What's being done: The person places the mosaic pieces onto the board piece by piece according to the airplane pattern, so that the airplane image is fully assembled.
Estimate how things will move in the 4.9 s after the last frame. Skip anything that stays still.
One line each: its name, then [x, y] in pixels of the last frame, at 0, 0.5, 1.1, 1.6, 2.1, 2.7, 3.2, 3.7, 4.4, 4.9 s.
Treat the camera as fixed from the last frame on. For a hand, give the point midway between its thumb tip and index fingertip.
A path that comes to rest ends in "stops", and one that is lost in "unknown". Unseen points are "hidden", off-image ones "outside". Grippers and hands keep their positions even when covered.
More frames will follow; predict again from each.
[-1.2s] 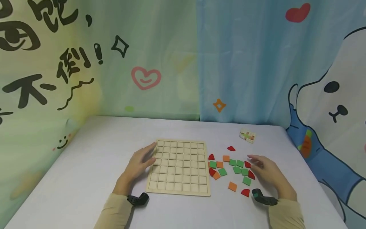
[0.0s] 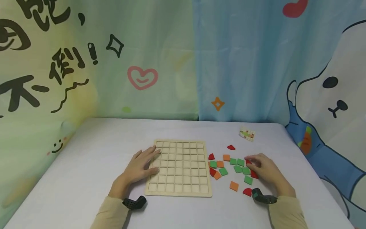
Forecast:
red quarter-circle tile: [248, 162] [250, 161] [248, 158] [249, 155] [242, 154] [234, 152] [229, 146] [218, 148] [205, 153] [204, 156]
right hand: [247, 161] [249, 160] [248, 158] [251, 153] [245, 151] [238, 149] [233, 145] [222, 147] [210, 152] [208, 154]

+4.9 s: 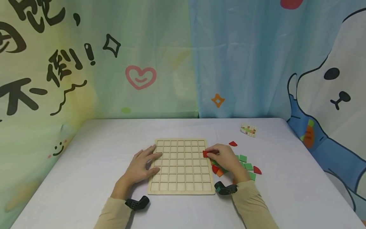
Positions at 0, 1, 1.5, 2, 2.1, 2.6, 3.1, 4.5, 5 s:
right hand: [210, 151] [209, 154] [209, 155] [209, 155] [209, 155] [209, 155] [216, 150] [242, 155] [233, 153]

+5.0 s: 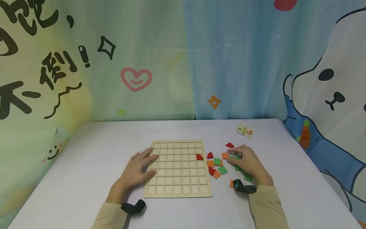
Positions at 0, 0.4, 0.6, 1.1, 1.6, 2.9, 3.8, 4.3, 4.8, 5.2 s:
orange square tile: [225, 156] [225, 156] [225, 156] [225, 156] [225, 156] [222, 154] [211, 155] [205, 160] [203, 163] [202, 163]
right hand: [230, 155] [230, 155] [230, 155] [230, 155] [230, 156] [226, 154] [216, 156] [210, 160] [207, 162] [207, 163]

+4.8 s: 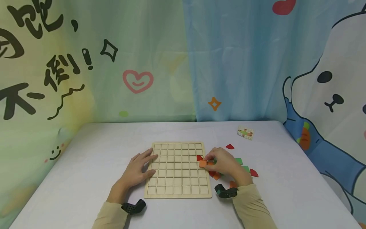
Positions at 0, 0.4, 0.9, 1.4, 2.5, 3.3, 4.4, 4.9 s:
right hand: [208, 163] [208, 164] [208, 163] [207, 163] [207, 163] [216, 152] [230, 148] [233, 151]

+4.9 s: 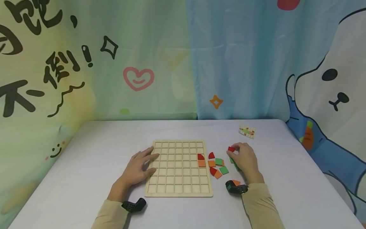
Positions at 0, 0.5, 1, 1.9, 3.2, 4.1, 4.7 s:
red quarter-circle tile: [231, 149] [231, 150] [231, 150] [208, 167] [204, 171] stops
right hand: [234, 150] [234, 149] [234, 147] [212, 164] [210, 167] [207, 168] [207, 169]

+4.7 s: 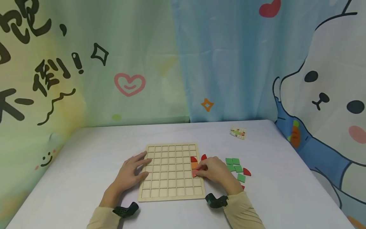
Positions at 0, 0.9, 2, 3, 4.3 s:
right hand: [200, 171] [200, 171] [200, 170] [200, 170] [212, 161]

